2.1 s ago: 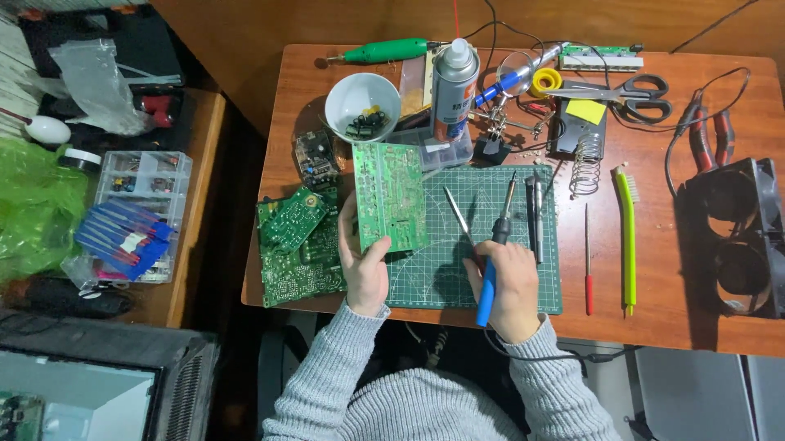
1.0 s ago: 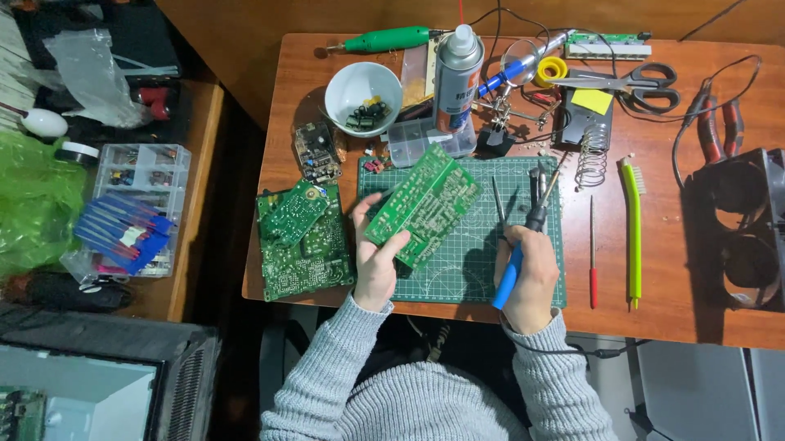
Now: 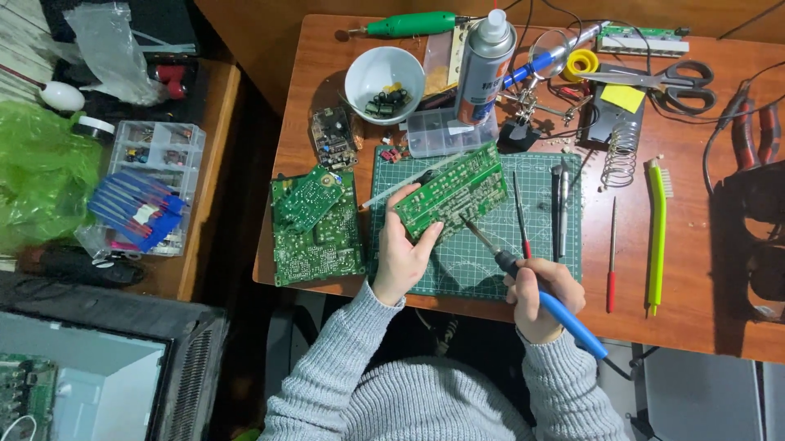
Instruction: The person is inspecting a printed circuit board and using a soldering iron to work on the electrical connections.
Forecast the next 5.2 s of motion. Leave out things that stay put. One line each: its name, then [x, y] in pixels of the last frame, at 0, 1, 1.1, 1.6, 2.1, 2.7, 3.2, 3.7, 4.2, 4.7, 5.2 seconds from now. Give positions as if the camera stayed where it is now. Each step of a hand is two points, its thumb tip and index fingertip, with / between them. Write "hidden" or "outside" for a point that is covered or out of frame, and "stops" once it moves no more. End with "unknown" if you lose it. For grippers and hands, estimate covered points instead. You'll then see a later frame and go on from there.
right hand: [523, 265]/[520, 263] [510, 262]/[513, 262] [508, 263]/[514, 263] stops

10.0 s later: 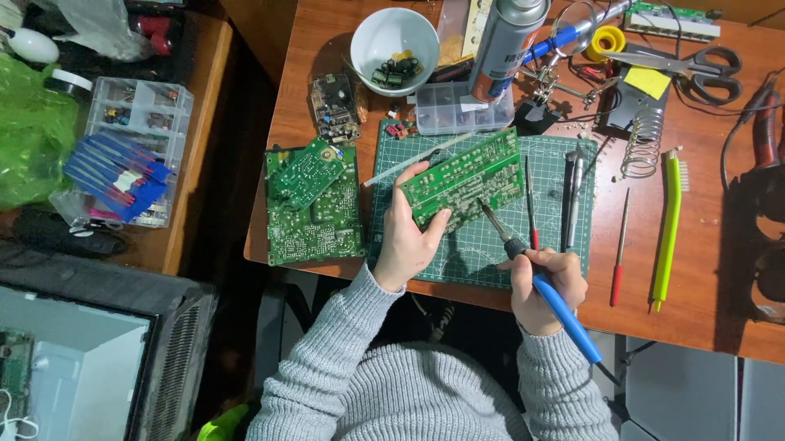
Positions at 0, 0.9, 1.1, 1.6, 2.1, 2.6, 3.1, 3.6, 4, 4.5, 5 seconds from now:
left hand: [444, 208]/[422, 161] [445, 210]/[424, 166] [446, 211]/[425, 168] [446, 208]/[425, 164] [445, 210]/[426, 166] [445, 208]/[419, 161] [441, 209]/[409, 169] [445, 212]/[417, 179] [443, 212]/[415, 178] [442, 209]/[410, 168] unknown

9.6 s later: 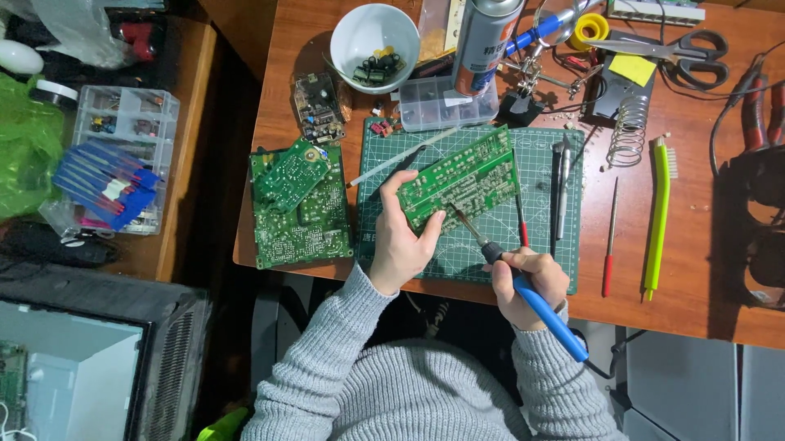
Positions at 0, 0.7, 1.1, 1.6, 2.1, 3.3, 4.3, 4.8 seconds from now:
left hand: [438, 209]/[410, 171] [438, 212]/[409, 169] [438, 212]/[409, 170] [438, 212]/[408, 170] [438, 213]/[408, 170] [440, 213]/[411, 171] [438, 212]/[400, 157] [438, 213]/[400, 158]

